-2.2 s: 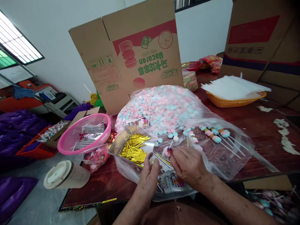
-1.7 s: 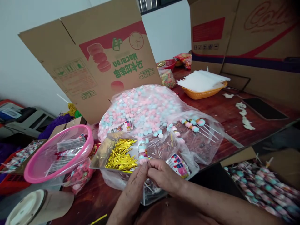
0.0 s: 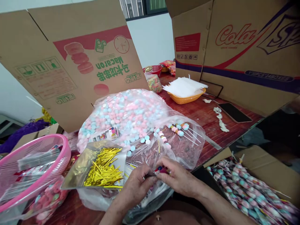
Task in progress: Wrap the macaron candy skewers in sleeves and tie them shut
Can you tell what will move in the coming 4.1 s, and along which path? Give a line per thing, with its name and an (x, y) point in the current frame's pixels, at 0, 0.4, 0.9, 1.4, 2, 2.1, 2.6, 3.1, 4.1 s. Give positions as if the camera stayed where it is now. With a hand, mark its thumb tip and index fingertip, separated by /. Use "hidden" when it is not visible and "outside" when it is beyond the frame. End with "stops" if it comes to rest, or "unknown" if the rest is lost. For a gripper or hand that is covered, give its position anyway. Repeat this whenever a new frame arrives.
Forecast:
pastel candy skewer: (175, 130) (175, 130) (175, 130) (175, 130) (175, 130) (176, 130) (167, 158) (162, 163) (160, 176)
clear printed sleeve: (156, 173) (156, 169) (150, 165) (156, 169) (149, 164) (145, 165) (140, 166) (143, 168) (151, 181)
left hand: (156, 176)/(155, 183) (156, 177)/(155, 180) (141, 167)/(143, 178) (153, 175)/(153, 177) (142, 170)/(146, 172) (137, 171)/(142, 172) (130, 171)/(136, 172) (135, 168)/(135, 173) (158, 208)/(167, 174)
right hand: (158, 174)/(159, 176) (157, 166)/(165, 175) (186, 136)/(186, 137) (160, 158)/(167, 167) (177, 138)/(179, 144) (184, 135)/(184, 140) (192, 160)/(183, 160) (184, 165)/(177, 167) (181, 169)/(171, 168)

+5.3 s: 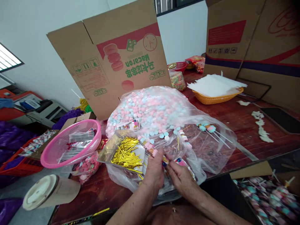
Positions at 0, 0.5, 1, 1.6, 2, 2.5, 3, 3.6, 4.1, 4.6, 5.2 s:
pastel candy skewer: (156, 153) (161, 150) (155, 162) (162, 179) (150, 211) (126, 202) (108, 206) (108, 212) (122, 205) (134, 208) (137, 213)
clear printed sleeve: (157, 154) (163, 152) (157, 161) (166, 177) (154, 210) (140, 199) (122, 206) (118, 205) (129, 200) (139, 202) (143, 207)
gold twist tie: hidden hidden hidden hidden hidden hidden hidden (130, 159) (132, 175) (141, 176) (148, 185)
left hand: (163, 147)/(166, 154) (159, 161)/(157, 147) (164, 160)/(164, 165) (172, 179)/(175, 185) (169, 194)/(165, 204) (138, 196)/(142, 194) (131, 200)/(131, 205) (119, 181)/(120, 181) (132, 175)/(133, 174) (142, 177)/(145, 183) (147, 185)/(152, 169)
right hand: (166, 166)/(164, 172) (175, 162)/(178, 172) (175, 154)/(171, 149) (169, 159)/(172, 166) (164, 186)/(157, 186) (147, 193)/(148, 198) (138, 193)/(139, 196) (133, 160)/(134, 163) (136, 175)/(138, 179) (142, 178)/(147, 182) (146, 190)/(145, 195)

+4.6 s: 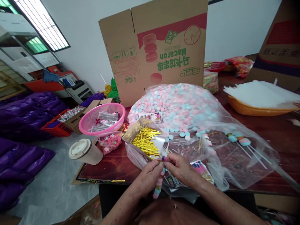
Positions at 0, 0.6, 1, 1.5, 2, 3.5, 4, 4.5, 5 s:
pastel candy skewer: (159, 183) (167, 187) (174, 165) (168, 192) (175, 176) hidden hidden hidden hidden
clear printed sleeve: (159, 182) (167, 186) (174, 165) (168, 192) (175, 176) hidden hidden hidden hidden
gold twist tie: (163, 162) (173, 170) (172, 152) (172, 161) (183, 158) hidden hidden hidden hidden
clear printed sleeve: hidden hidden hidden hidden hidden (185, 158) (192, 157) (194, 158) (195, 159)
left hand: (166, 163)/(166, 168) (173, 170)/(175, 158) (173, 154)/(165, 146) (170, 152)/(178, 168) (189, 163)/(186, 171) (179, 150)/(181, 141) (188, 160)/(185, 161) (192, 163)/(190, 164) (196, 167)/(191, 168)
right hand: (163, 163)/(168, 169) (172, 173)/(170, 177) (181, 158)/(180, 163) (171, 161)/(174, 169) (184, 166)/(185, 170) (195, 154)/(192, 150) (198, 157)/(199, 160) (201, 158)/(202, 167) (202, 159)/(206, 171)

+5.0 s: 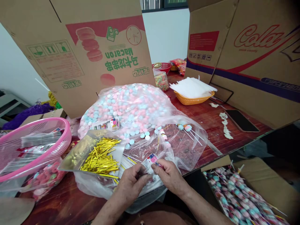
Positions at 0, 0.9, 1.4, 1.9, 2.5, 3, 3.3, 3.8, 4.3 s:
pastel candy skewer: (186, 128) (180, 131) (162, 160) (166, 157) (147, 140) (170, 145) (165, 154) (164, 154) (155, 161)
clear printed sleeve: (149, 166) (135, 162) (134, 168) (135, 165) (142, 168) (134, 163) (135, 163) (138, 163) (145, 163)
left hand: (150, 175)/(146, 177) (126, 170)/(132, 166) (127, 171)/(130, 172) (125, 171)/(127, 174) (136, 173)/(137, 180) (122, 175)/(128, 173) (121, 176)/(127, 173) (125, 172)/(126, 174) (137, 163)/(135, 160)
right hand: (153, 165)/(159, 175) (191, 141)/(187, 141) (183, 161)/(172, 160) (184, 160)/(173, 158) (145, 164)/(146, 163) (174, 159)/(172, 157) (182, 161)/(177, 161) (186, 158)/(180, 156) (176, 165)/(172, 166)

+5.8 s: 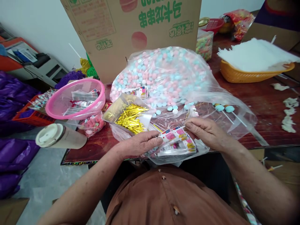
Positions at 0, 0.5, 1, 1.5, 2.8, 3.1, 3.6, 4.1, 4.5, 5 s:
pastel candy skewer: (157, 145) (152, 144) (141, 162) (137, 163) (124, 153) (126, 154) (137, 163) (136, 167) (143, 157) (145, 131)
clear printed sleeve: (166, 138) (154, 140) (141, 162) (137, 163) (124, 153) (126, 154) (137, 163) (136, 167) (143, 157) (145, 131)
gold twist tie: hidden hidden hidden hidden (139, 116) (130, 139) (134, 142) (140, 147) (145, 134) (139, 140)
left hand: (162, 138)/(161, 143) (157, 135)/(156, 142) (154, 146)/(151, 157) (153, 158)/(152, 162) (124, 137)/(127, 137) (127, 139)/(128, 138) (137, 143)/(140, 146) (137, 148)/(141, 138) (144, 134)/(145, 135) (119, 120)/(138, 123)
right hand: (187, 125)/(194, 136) (159, 135)/(161, 139) (155, 138)/(156, 141) (155, 152)/(157, 154) (141, 117)/(140, 119) (131, 135)/(133, 140) (138, 144)/(139, 147) (139, 152)/(141, 157) (145, 140)/(148, 145) (151, 134)/(152, 140)

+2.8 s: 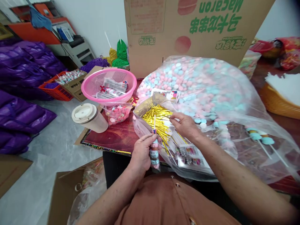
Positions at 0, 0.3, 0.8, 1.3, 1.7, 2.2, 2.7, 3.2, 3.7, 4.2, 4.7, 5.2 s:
pastel candy skewer: (154, 152) (156, 154) (164, 166) (172, 172) (178, 163) (188, 138) (186, 123) (224, 134) hidden hidden hidden hidden
clear printed sleeve: (154, 152) (156, 154) (164, 166) (172, 172) (178, 163) (188, 138) (186, 123) (224, 134) hidden hidden hidden hidden
gold twist tie: (169, 118) (163, 139) (164, 143) (177, 152) (183, 140) (180, 145) (182, 141) hidden hidden hidden hidden hidden
pastel candy skewer: (260, 137) (260, 137) (260, 137) (260, 137) (260, 137) (260, 137) (260, 137) (260, 137) (260, 137) (260, 137) (260, 137) (253, 133)
clear printed sleeve: hidden hidden hidden hidden hidden hidden hidden hidden (198, 141) (211, 142) (220, 144) (215, 137)
left hand: (158, 136)/(157, 136) (160, 139)/(159, 138) (168, 145)/(169, 149) (179, 153)/(176, 142) (188, 141)/(184, 141) (170, 118)/(179, 126) (184, 136)/(188, 134) (218, 160)/(209, 162) (196, 140)/(192, 141) (206, 142)/(204, 139) (213, 151)/(206, 148) (203, 139)/(206, 138)
right hand: (172, 119)/(169, 121) (166, 136)/(167, 142) (166, 147)/(167, 150) (177, 156)/(175, 163) (182, 146)/(181, 151) (194, 143)/(191, 149) (187, 138)/(190, 146) (231, 147)/(225, 144) outside (216, 147)/(216, 154) (226, 149)/(233, 163) (272, 148)/(265, 149)

